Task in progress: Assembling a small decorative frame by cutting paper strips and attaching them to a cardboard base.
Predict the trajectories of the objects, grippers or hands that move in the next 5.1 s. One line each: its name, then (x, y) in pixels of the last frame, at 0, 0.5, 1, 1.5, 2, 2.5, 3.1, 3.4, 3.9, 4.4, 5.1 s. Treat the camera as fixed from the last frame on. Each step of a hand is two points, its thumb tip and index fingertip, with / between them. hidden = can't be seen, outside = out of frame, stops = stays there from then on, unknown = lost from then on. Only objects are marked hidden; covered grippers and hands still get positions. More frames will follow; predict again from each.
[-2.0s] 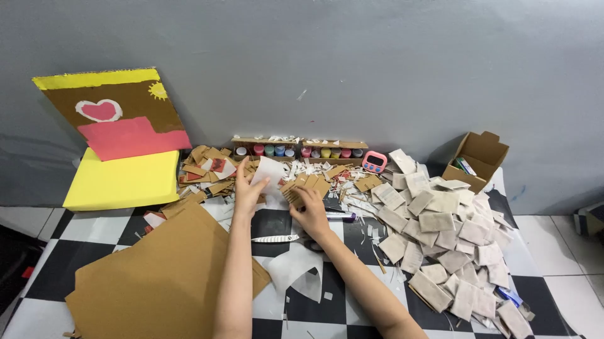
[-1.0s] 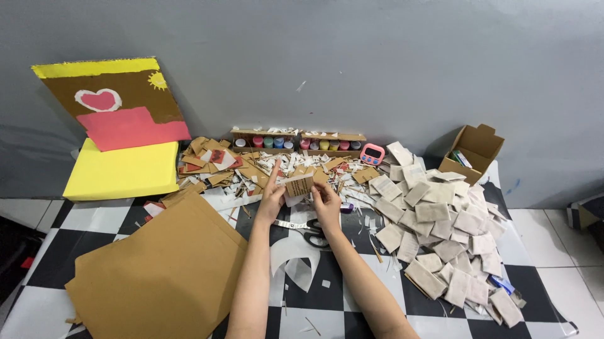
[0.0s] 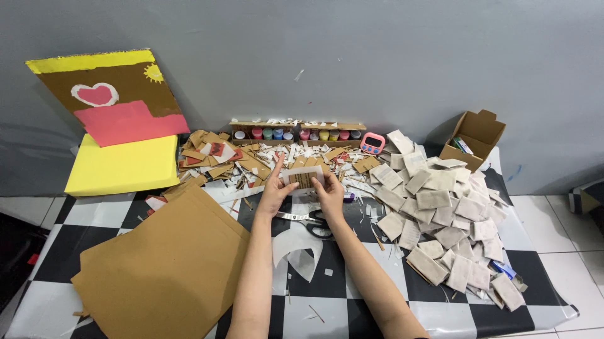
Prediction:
white translucent paper piece: (302, 177) (304, 176) (303, 176) (301, 175) (298, 174) (297, 172) (291, 173) (290, 173) (295, 174) (307, 177) (310, 177)
small striped cardboard piece: (302, 180) (304, 178) (304, 178) (302, 177) (299, 176) (297, 175) (290, 175) (289, 174) (294, 175) (307, 179) (309, 179)
purple and silver stapler: (348, 197) (348, 197) (348, 197) (348, 197) (348, 197) (348, 197) (335, 195) (330, 194) stops
left hand: (299, 183)/(282, 149) (296, 176)/(282, 151) (296, 178)/(285, 156) (291, 177)/(281, 156) (290, 175)/(278, 159) (296, 178)/(295, 174) (299, 181)/(285, 172) (297, 179)/(283, 171) (302, 182)/(290, 172) (314, 187)/(304, 175) (315, 189)/(307, 176)
right hand: (312, 178)/(316, 175) (314, 177)/(319, 175) (315, 177)/(322, 178) (320, 175)/(317, 179) (310, 182)/(310, 173) (309, 184)/(309, 171) (306, 195)/(309, 162) (321, 207)/(323, 187) (316, 193)/(317, 178) (318, 195)/(318, 181) (317, 196)/(318, 186)

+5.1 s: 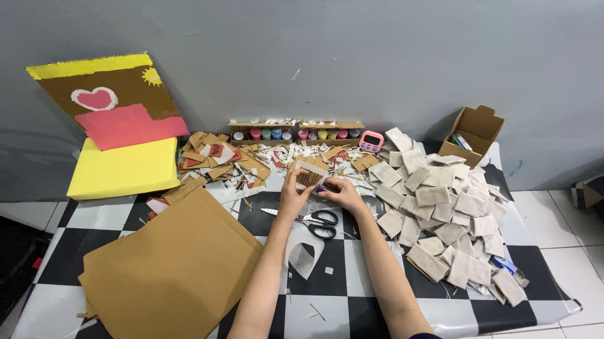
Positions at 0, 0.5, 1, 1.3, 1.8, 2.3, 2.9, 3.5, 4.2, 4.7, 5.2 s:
purple and silver stapler: (327, 187) (327, 188) (328, 189) (329, 188) (331, 180) (343, 191) hidden hidden hidden hidden (329, 182)
left hand: (314, 187)/(306, 174) (314, 190)/(308, 175) (314, 190)/(310, 176) (310, 183)/(311, 178) (296, 176)/(293, 170) (300, 177)/(295, 171) (304, 180)/(290, 177) (307, 192)/(312, 176) (306, 180)/(303, 180) (305, 181)/(292, 166) (302, 178)/(299, 174)
right hand: (316, 194)/(317, 184) (315, 195)/(318, 187) (317, 194)/(316, 185) (317, 193)/(317, 187) (324, 185)/(330, 168) (304, 195)/(307, 181) (313, 186)/(314, 183) (318, 180)/(320, 181) (320, 179)/(324, 182) (321, 178)/(326, 182) (321, 180)/(332, 167)

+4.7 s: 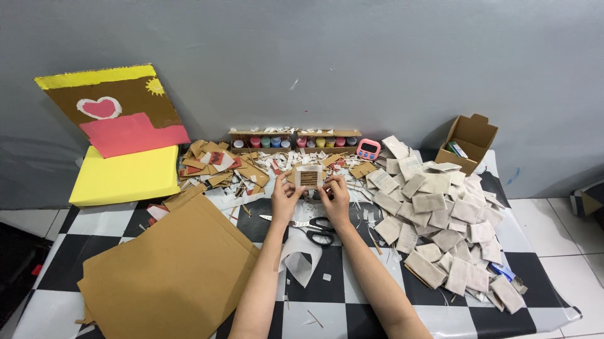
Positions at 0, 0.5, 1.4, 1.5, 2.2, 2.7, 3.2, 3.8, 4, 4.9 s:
white translucent paper piece: (309, 177) (302, 175) (303, 175) (306, 176) (313, 181) (315, 181) (296, 170) (302, 175) (304, 180) (312, 174)
small striped cardboard piece: (309, 178) (302, 176) (303, 175) (306, 177) (313, 182) (315, 181) (296, 171) (302, 175) (304, 180) (312, 175)
purple and silver stapler: hidden (327, 189) (313, 191) (314, 192) (319, 193) (320, 192) (333, 184) (331, 187) (335, 175) (335, 175)
left hand: (303, 188)/(291, 173) (300, 185)/(297, 182) (301, 184)/(299, 192) (303, 184)/(302, 191) (309, 187)/(307, 192) (309, 187)/(310, 192) (292, 181)/(294, 186) (294, 181)/(291, 178) (292, 183)/(291, 177) (299, 189)/(300, 181)
right hand: (319, 185)/(324, 189) (319, 188)/(330, 175) (305, 197)/(310, 181) (308, 197)/(311, 183) (308, 196)/(312, 186) (309, 193)/(312, 184) (323, 184)/(336, 170) (329, 184)/(328, 172) (322, 187)/(320, 180) (321, 187)/(321, 181)

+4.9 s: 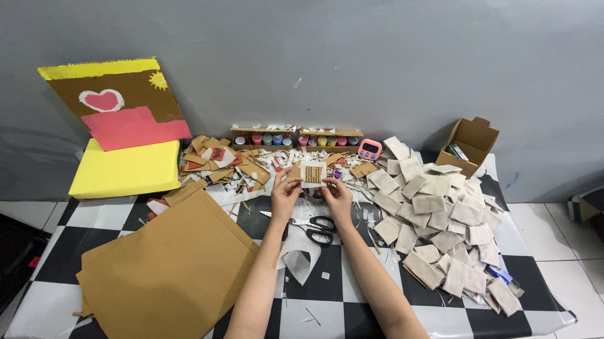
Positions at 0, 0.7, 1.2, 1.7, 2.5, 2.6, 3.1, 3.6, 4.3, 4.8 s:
white translucent paper piece: (313, 173) (312, 175) (312, 175) (312, 176) (304, 172) (301, 171) (300, 168) (306, 169) stops
small striped cardboard piece: (313, 174) (312, 176) (312, 176) (312, 177) (304, 173) (301, 172) (300, 169) (307, 170) stops
purple and silver stapler: (337, 173) (337, 173) (337, 173) (337, 173) (335, 182) (334, 181) (337, 177) (327, 184) (322, 188) (318, 190)
right hand: (322, 187)/(323, 180) (322, 184)/(324, 182) (323, 183)/(325, 183) (324, 183)/(326, 182) (327, 188)/(342, 173) (329, 192)/(339, 175) (334, 181)/(335, 171) (328, 180)/(321, 179) (312, 193)/(324, 178) (318, 187)/(312, 175)

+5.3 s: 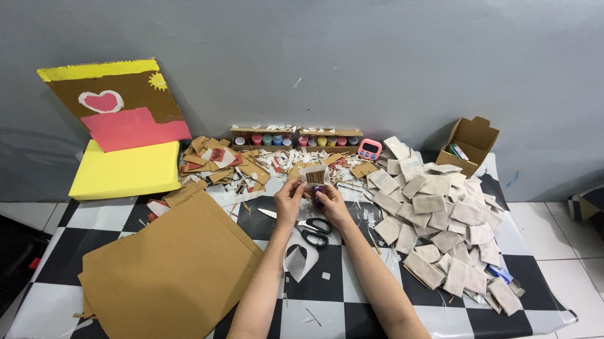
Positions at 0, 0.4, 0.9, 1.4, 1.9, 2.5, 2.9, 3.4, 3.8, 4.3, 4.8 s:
white translucent paper piece: (314, 176) (314, 176) (316, 176) (303, 172) (304, 174) (320, 178) (314, 184) (316, 181) (315, 179) (314, 180) (306, 173)
purple and silver stapler: (319, 192) (317, 191) (319, 190) (331, 185) (334, 186) (334, 186) hidden hidden hidden hidden (333, 183)
right hand: (316, 190)/(316, 187) (315, 190)/(315, 184) (317, 187)/(315, 187) (327, 190)/(331, 173) (303, 197)/(307, 192) (328, 185)/(330, 182) (323, 185)/(325, 184) (325, 185)/(328, 185) (325, 185)/(329, 186) (328, 184)/(329, 185) (333, 188)/(340, 181)

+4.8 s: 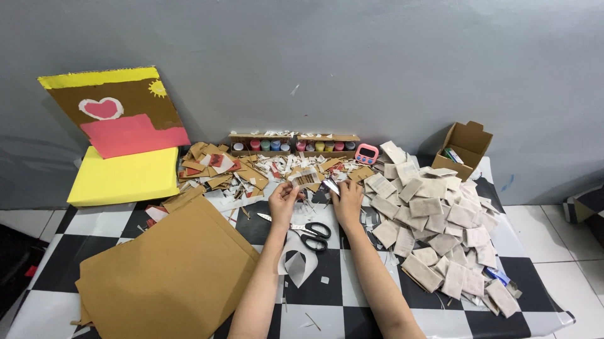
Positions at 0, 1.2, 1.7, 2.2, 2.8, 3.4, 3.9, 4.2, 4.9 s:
white translucent paper piece: (304, 177) (313, 182) (314, 184) (315, 185) (312, 184) (298, 176) (296, 177) (283, 173) (304, 181)
small striped cardboard piece: (305, 179) (313, 183) (314, 184) (315, 186) (312, 186) (298, 176) (296, 177) (283, 173) (304, 181)
purple and silver stapler: (331, 186) (318, 193) (320, 195) (320, 195) (320, 192) (334, 198) (344, 198) stops
black-handled scissors: (300, 228) (300, 228) (300, 228) (300, 228) (300, 228) (300, 228) (309, 227) (335, 219) (331, 211)
left hand: (297, 187)/(295, 183) (307, 190)/(303, 189) (308, 191)/(305, 190) (310, 193)/(307, 192) (307, 191)/(305, 186) (292, 185)/(289, 178) (292, 181)/(283, 176) (281, 178)/(272, 174) (302, 186)/(293, 180)
right hand: (331, 191)/(338, 185) (315, 195)/(313, 188) (315, 196)/(314, 184) (318, 197)/(317, 187) (317, 193)/(318, 187) (328, 205)/(330, 194) (327, 237)/(326, 230) (341, 228)/(340, 225) (329, 223)/(324, 228)

